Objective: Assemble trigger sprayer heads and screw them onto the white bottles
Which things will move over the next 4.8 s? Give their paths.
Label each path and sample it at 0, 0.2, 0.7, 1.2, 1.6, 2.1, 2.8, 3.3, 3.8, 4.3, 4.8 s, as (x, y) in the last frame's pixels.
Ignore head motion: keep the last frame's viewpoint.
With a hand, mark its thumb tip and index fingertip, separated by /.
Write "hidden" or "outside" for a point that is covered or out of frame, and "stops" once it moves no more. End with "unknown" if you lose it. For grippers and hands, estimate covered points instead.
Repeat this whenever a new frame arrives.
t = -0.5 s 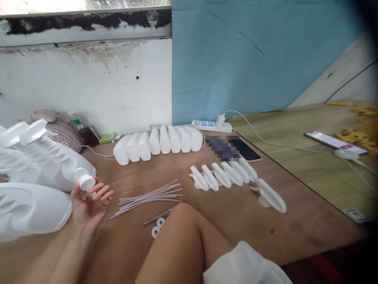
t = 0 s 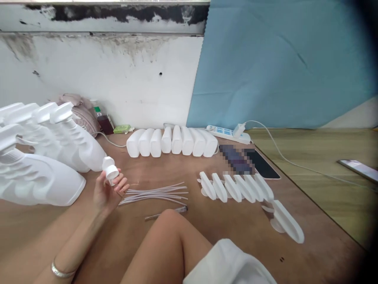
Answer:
white trigger sprayer head: (110, 169) (123, 179) (141, 190) (144, 187) (157, 205) (158, 203) (156, 199) (157, 201) (157, 202) (156, 204) (157, 208)
small clear-handled screwdriver: (176, 211) (176, 211) (165, 213) (180, 197) (183, 219) (185, 216) (174, 217) (174, 215) (175, 213) (183, 204) (184, 204)
left hand: (108, 170)/(119, 170) (120, 185)/(133, 183) (142, 199)/(149, 196) (141, 185)/(137, 204) (150, 203)/(148, 215) (149, 200)/(148, 216) (151, 201)/(146, 215) (152, 205)/(146, 219) (155, 209)/(148, 222) (156, 214)/(147, 228) (157, 225)/(146, 236)

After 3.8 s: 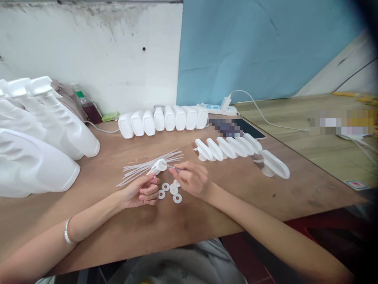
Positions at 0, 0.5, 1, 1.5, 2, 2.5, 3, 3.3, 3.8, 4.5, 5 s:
white trigger sprayer head: (158, 166) (158, 168) (159, 170) (162, 173) (164, 174) (166, 174) (163, 172) (156, 162) (154, 159) (194, 180) (267, 162)
small clear-handled screwdriver: (177, 169) (184, 160) (185, 159) (188, 156) (190, 156) (188, 157) (185, 163) (184, 168) (179, 171) (174, 174) (174, 174)
white ring washer: (162, 166) (161, 166) (162, 168) (166, 172) (168, 174) (169, 174) (168, 173) (167, 173) stops
left hand: (157, 173)/(151, 185) (158, 177)/(152, 189) (161, 186)/(152, 195) (162, 193)/(154, 197) (162, 193)/(154, 197) (162, 191)/(153, 198) (163, 189)/(153, 197) (154, 182)/(145, 190) (154, 179)/(145, 188) (163, 191)/(161, 192) (163, 196)/(167, 198)
right hand: (174, 174)/(178, 179) (178, 164)/(185, 165) (181, 158)/(195, 156) (186, 154)/(199, 150) (185, 153)/(199, 149) (185, 153)/(197, 150) (184, 155)/(192, 152) (181, 160)/(187, 151) (180, 158)/(183, 151) (206, 182)/(198, 173) (273, 167)/(274, 159)

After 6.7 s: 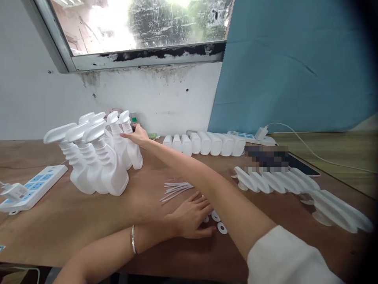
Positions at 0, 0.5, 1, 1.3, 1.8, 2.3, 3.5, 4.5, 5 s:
white plastic bottle: (133, 148) (175, 146) (213, 183) (205, 186) (198, 179) (206, 187) (153, 152) (157, 149) (160, 147)
white trigger sprayer head: (125, 118) (215, 101) (263, 164) (253, 172) (256, 173) (253, 174) (288, 178) (260, 177) (252, 175)
thin white dip tube: hidden hidden hidden hidden hidden hidden (232, 161) (200, 177) (196, 180)
left hand: (215, 231)/(221, 209) (211, 220)/(214, 190) (196, 202)/(195, 182) (184, 197)/(183, 178) (168, 169)/(169, 161) (179, 185)/(186, 174) (143, 164)/(148, 160) (163, 158)/(151, 156) (167, 155)/(153, 151)
right hand: (122, 134)/(133, 131) (200, 99)/(198, 108) (251, 156)/(252, 164) (241, 164)/(238, 171) (244, 167)/(228, 170) (250, 166)/(231, 171) (280, 167)/(263, 169) (251, 167)/(239, 174) (238, 170)/(234, 173)

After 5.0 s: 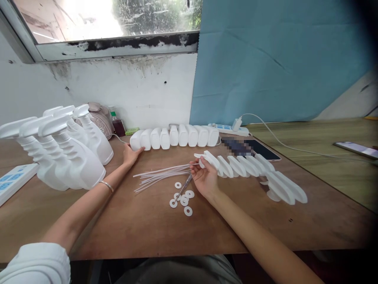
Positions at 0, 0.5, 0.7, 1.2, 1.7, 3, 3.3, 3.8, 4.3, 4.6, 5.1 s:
white trigger sprayer head: (207, 160) (171, 168) (162, 181) (159, 191) (154, 190) (135, 175) (140, 176) (141, 172) (144, 171) (148, 176) (151, 183)
thin white dip tube: (164, 170) (218, 214) (222, 213) (219, 211) (229, 198) (173, 171) hidden hidden hidden hidden hidden
left hand: (144, 148)/(131, 145) (166, 169)/(164, 157) (170, 185)/(168, 177) (171, 197)/(171, 189) (163, 184)/(163, 184) (136, 160)/(136, 165) (140, 159)/(139, 166) (135, 157)/(142, 163) (142, 164)/(147, 163) (150, 169)/(155, 168) (156, 172)/(160, 178)
right hand: (201, 157)/(198, 161) (177, 171)/(170, 181) (170, 180)/(172, 196) (169, 191)/(175, 200) (182, 175)/(192, 187) (192, 165)/(193, 165) (190, 168)/(193, 162) (188, 170)/(190, 168) (188, 169)/(191, 170) (191, 177)/(187, 175) (189, 183)/(188, 185)

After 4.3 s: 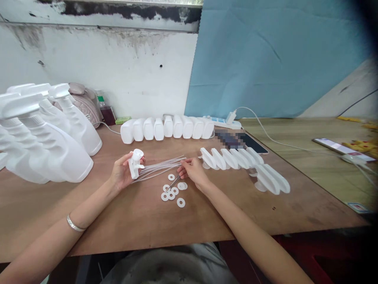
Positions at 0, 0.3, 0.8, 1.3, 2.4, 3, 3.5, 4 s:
small clear-handled screwdriver: (178, 178) (178, 178) (178, 177) (175, 166) (174, 194) (172, 197) (179, 179) (180, 172)
white trigger sprayer head: (136, 163) (140, 168) (143, 175) (146, 180) (150, 179) (151, 180) stops
left hand: (134, 155)/(139, 154) (142, 160)/(148, 160) (149, 163)/(153, 170) (152, 166)/(154, 174) (154, 166)/(154, 177) (155, 166)/(155, 177) (155, 166)/(155, 176) (158, 168)/(160, 178)
right hand: (182, 161)/(185, 162) (185, 169)/(181, 167) (182, 175)/(182, 177) (181, 168)/(182, 166) (161, 183)/(161, 186) (161, 182)/(162, 187) (162, 175)/(165, 177) (164, 170)/(170, 169)

